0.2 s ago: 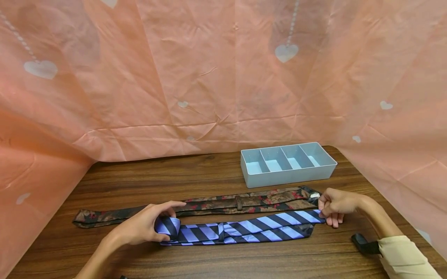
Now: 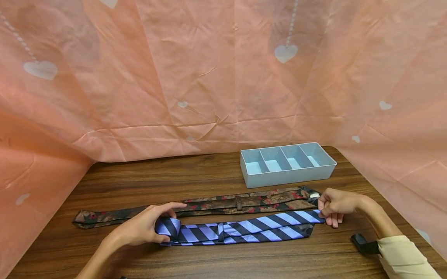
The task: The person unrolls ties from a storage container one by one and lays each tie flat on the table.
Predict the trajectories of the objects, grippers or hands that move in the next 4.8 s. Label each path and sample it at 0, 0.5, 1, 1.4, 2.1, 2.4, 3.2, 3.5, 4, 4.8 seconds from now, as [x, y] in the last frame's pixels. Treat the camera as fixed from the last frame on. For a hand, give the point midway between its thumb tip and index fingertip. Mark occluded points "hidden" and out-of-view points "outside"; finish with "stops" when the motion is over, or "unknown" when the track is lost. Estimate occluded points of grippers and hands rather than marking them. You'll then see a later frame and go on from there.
left hand: [183, 223] [177, 218] [168, 215] [158, 213] [160, 222] [162, 220] [161, 223] [159, 221] [145, 217] [129, 223]

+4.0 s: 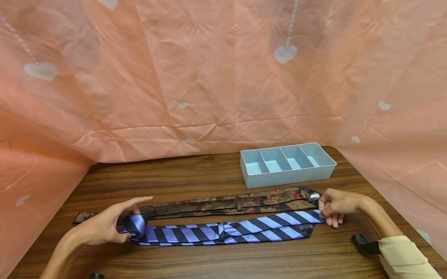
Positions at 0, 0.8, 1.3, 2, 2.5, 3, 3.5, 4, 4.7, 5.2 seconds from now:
left hand: [145, 218] [129, 223] [135, 223] [134, 220] [120, 215] [111, 216] [109, 218] [110, 223] [118, 226] [124, 226]

